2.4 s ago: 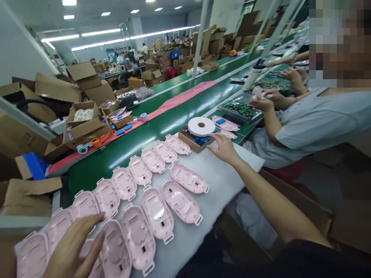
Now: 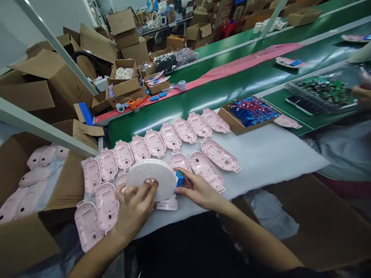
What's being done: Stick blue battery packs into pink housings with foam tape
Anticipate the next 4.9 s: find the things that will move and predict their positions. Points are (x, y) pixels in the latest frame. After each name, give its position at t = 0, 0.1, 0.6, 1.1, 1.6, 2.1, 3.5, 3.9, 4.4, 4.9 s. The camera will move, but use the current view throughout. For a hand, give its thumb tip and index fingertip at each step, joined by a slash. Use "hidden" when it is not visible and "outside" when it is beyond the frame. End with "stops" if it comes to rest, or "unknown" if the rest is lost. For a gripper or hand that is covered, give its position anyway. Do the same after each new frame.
white foam tape roll: (151, 180) (150, 181) (148, 185) (149, 172) (146, 163) (154, 170) (149, 173) (163, 182) (144, 170) (148, 160)
blue battery pack: (180, 179) (182, 178) (212, 151) (209, 152) (211, 149) stops
blue battery pack: hidden hidden hidden hidden hidden (242, 116) (175, 169) (224, 120) (210, 118) (207, 118)
left hand: (151, 194)/(154, 182) (161, 200)/(159, 186) (156, 199)/(152, 189) (159, 184)/(151, 173) (154, 178)/(149, 167) (156, 184)/(156, 174) (151, 186)/(154, 175) (166, 193)/(165, 183) (155, 182)/(150, 174) (162, 173)/(151, 164)
right hand: (171, 190)/(168, 176) (186, 176)/(182, 164) (221, 149)/(207, 149) (208, 161)/(199, 146) (212, 149)/(207, 151) (237, 113)/(234, 116) (173, 179)/(168, 167) (206, 127)/(206, 119) (215, 119)/(208, 116) (204, 126)/(198, 116)

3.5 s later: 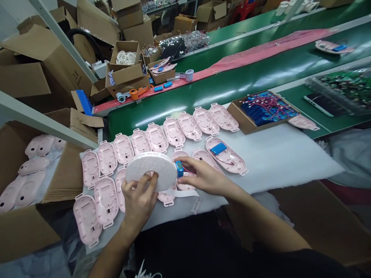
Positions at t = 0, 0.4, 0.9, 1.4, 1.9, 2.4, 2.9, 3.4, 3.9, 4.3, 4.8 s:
white foam tape roll: (151, 172) (165, 183) (146, 169) (150, 160) (130, 155) (121, 166) (140, 168) (150, 171) (153, 170) (168, 181) (154, 170)
blue battery pack: (179, 168) (240, 118) (220, 113) (216, 114) (220, 113) stops
blue battery pack: hidden hidden hidden hidden hidden hidden hidden (215, 155) (180, 171) (232, 106) (204, 118)
left hand: (152, 185)/(156, 174) (168, 194)/(167, 183) (157, 180)/(152, 172) (165, 172)/(154, 162) (150, 165)/(144, 158) (141, 177)/(131, 171) (145, 183)/(143, 172) (147, 186)/(154, 174) (152, 183)/(158, 172) (167, 193)/(170, 184) (159, 181)/(159, 173)
right hand: (177, 181)/(172, 166) (220, 126)/(220, 116) (225, 114)/(217, 112) (213, 123)/(208, 111) (205, 190)/(193, 177) (234, 139)/(226, 137) (269, 116)/(265, 117) (215, 149)/(212, 137) (176, 182)/(173, 159) (225, 113)/(229, 103) (205, 120)/(197, 116)

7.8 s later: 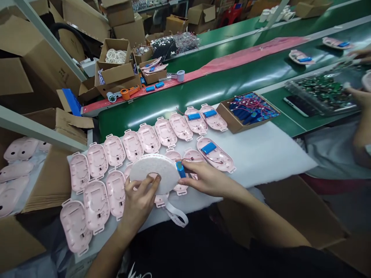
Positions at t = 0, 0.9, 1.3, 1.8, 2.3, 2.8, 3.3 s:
white foam tape roll: (154, 175) (145, 186) (152, 182) (175, 181) (162, 190) (165, 192) (156, 190)
blue battery pack: (180, 168) (203, 171) (221, 176) (228, 191) (230, 170) (197, 146) (187, 160)
pink plastic housing: (196, 161) (197, 169) (207, 178) (208, 174) (205, 160) (197, 163) (197, 166)
left hand: (151, 188)/(158, 178) (155, 200)/(150, 189) (162, 200)/(157, 186) (173, 198)/(174, 185) (162, 209)/(163, 195) (165, 208)/(166, 194) (157, 209)/(156, 195)
right hand: (176, 184)/(175, 177) (203, 179)/(199, 168) (219, 186)/(217, 174) (224, 197)/(225, 187) (234, 176)/(220, 170) (205, 157)/(198, 147) (198, 158)/(184, 160)

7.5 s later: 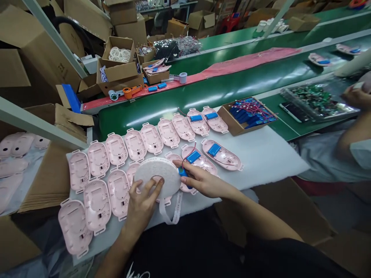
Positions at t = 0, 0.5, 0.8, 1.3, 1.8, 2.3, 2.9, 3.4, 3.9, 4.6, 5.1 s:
white foam tape roll: (157, 178) (167, 191) (128, 183) (132, 180) (126, 173) (122, 194) (161, 183) (159, 185) (165, 190) (158, 184) (149, 172)
blue battery pack: (184, 177) (222, 137) (176, 164) (174, 169) (177, 165) stops
blue battery pack: hidden hidden hidden hidden hidden (244, 119) (240, 135) (183, 176) (203, 108) (177, 126) (176, 124)
left hand: (152, 191)/(162, 181) (161, 203)/(168, 194) (136, 194)/(131, 187) (143, 195)/(134, 184) (134, 187)/(130, 178) (147, 206)/(132, 194) (160, 199)/(165, 187) (154, 197)/(163, 187) (162, 202)/(170, 194) (156, 196)/(163, 186) (154, 187)/(151, 175)
right hand: (181, 179)/(173, 162) (214, 147)/(211, 132) (180, 168)/(169, 163) (180, 168)/(167, 171) (159, 230)/(164, 236) (241, 117)/(250, 119) (239, 136)/(243, 133) (181, 187)/(177, 173) (197, 111)/(198, 105) (180, 129)/(178, 127) (176, 131)/(170, 124)

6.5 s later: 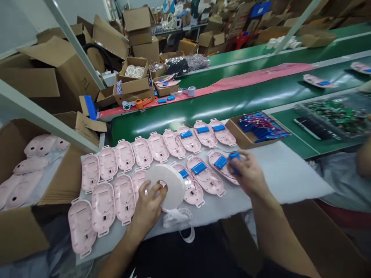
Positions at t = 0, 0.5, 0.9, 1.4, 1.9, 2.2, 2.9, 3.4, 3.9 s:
white foam tape roll: (164, 185) (159, 187) (160, 191) (150, 201) (134, 197) (134, 196) (121, 168) (137, 177) (155, 186)
blue battery pack: (234, 161) (181, 182) (179, 178) (168, 167) (157, 143) stops
left hand: (153, 199)/(166, 187) (151, 198)/(162, 188) (156, 203)/(163, 191) (147, 214)/(155, 202) (139, 209)/(137, 197) (139, 208)/(137, 196) (135, 185)/(122, 171) unknown
right hand: (233, 159)/(238, 153) (178, 187)/(176, 179) (177, 187)/(174, 173) (171, 157)/(169, 151) (159, 146)/(153, 142) (159, 146)/(155, 146) (177, 239)/(179, 242) unknown

